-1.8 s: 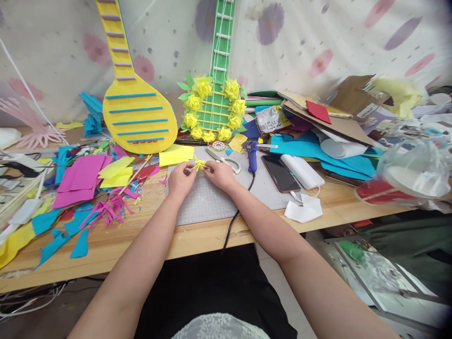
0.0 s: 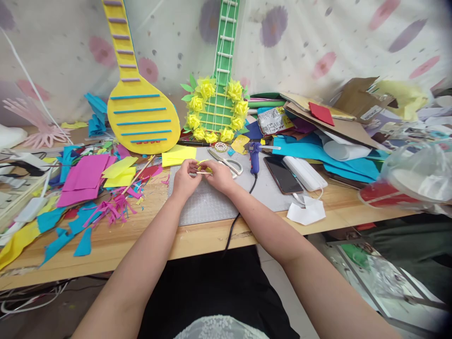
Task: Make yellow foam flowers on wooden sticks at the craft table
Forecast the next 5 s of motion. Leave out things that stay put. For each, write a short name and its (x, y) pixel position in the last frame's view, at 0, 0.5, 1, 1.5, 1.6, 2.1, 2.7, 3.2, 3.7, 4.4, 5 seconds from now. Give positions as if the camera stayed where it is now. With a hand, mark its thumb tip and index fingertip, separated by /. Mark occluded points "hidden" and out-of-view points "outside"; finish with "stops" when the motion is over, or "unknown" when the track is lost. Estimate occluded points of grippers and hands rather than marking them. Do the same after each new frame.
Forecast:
thin wooden stick: (201, 172) (206, 167) (208, 168) (208, 167) (208, 167) (209, 166) (208, 167) (207, 166) (207, 167) stops

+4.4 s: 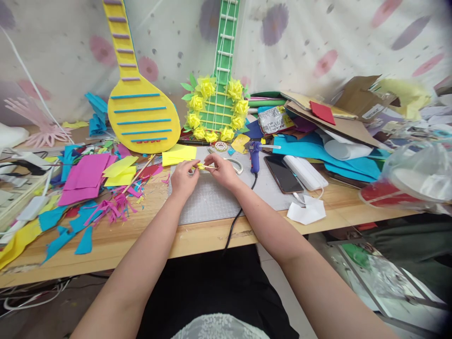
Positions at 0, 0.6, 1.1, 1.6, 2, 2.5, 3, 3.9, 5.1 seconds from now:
thin wooden stick: (208, 168) (207, 169) (210, 167) (211, 166) (213, 158) (202, 169) (198, 171) hidden hidden
left hand: (197, 170)/(200, 162) (198, 171)/(202, 163) (199, 172)/(201, 159) (204, 172)/(202, 160) (204, 172)/(201, 158) (203, 170)/(199, 164) (202, 172)/(198, 163) (203, 170)/(202, 170) (202, 170)/(201, 172)
right hand: (208, 168)/(204, 162) (209, 170)/(203, 163) (207, 168)/(206, 163) (207, 169)/(207, 165) (214, 160)/(212, 162) (207, 166)/(206, 168) (206, 167)/(206, 169) (205, 168)/(207, 172) (204, 174)/(204, 170)

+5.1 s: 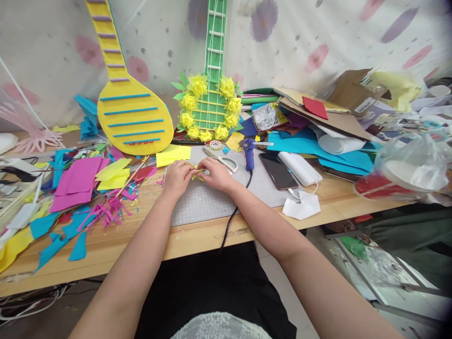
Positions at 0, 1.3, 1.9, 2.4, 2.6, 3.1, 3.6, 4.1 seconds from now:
yellow foam flower piece: (196, 171) (199, 172) (200, 171) (198, 167) (197, 165) (195, 161) stops
left hand: (196, 170)/(195, 172) (194, 170)/(195, 172) (191, 164)/(191, 163) (197, 169)/(196, 167) (195, 169)/(196, 167) (195, 167)/(194, 170) stops
right hand: (198, 174)/(198, 170) (201, 170)/(201, 172) (200, 166)/(203, 170) (201, 162)/(203, 167) (201, 162)/(202, 167) (194, 164)/(198, 167) stops

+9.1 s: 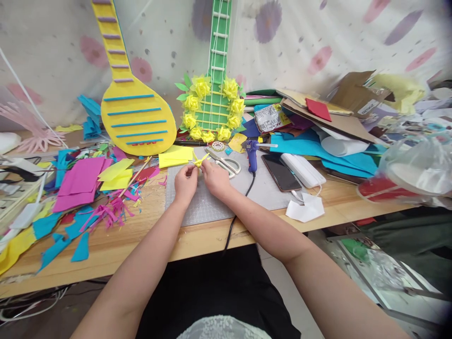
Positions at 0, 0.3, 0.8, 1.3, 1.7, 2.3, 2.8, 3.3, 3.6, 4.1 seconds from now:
left hand: (197, 168)/(197, 168) (192, 164)/(194, 168) (195, 170)/(193, 173) (194, 167)/(189, 170) (194, 167)/(188, 170) (199, 170)/(194, 167) (201, 169)/(199, 173) (200, 169)/(197, 173) (199, 170)/(197, 172) (195, 169)/(194, 170)

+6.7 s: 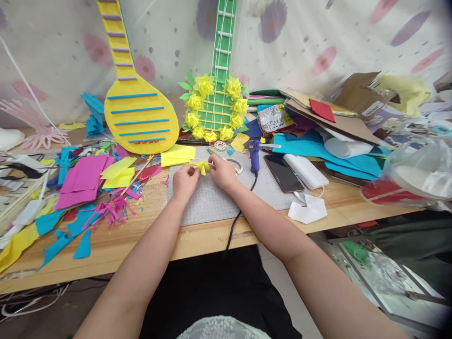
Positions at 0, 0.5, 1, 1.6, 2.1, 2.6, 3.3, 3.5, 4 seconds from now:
right hand: (213, 166)/(209, 163) (205, 166)/(206, 168) (200, 168)/(202, 164) (204, 166)/(204, 165) (204, 166)/(204, 164) (207, 167)/(205, 164) (206, 169)/(203, 166) stops

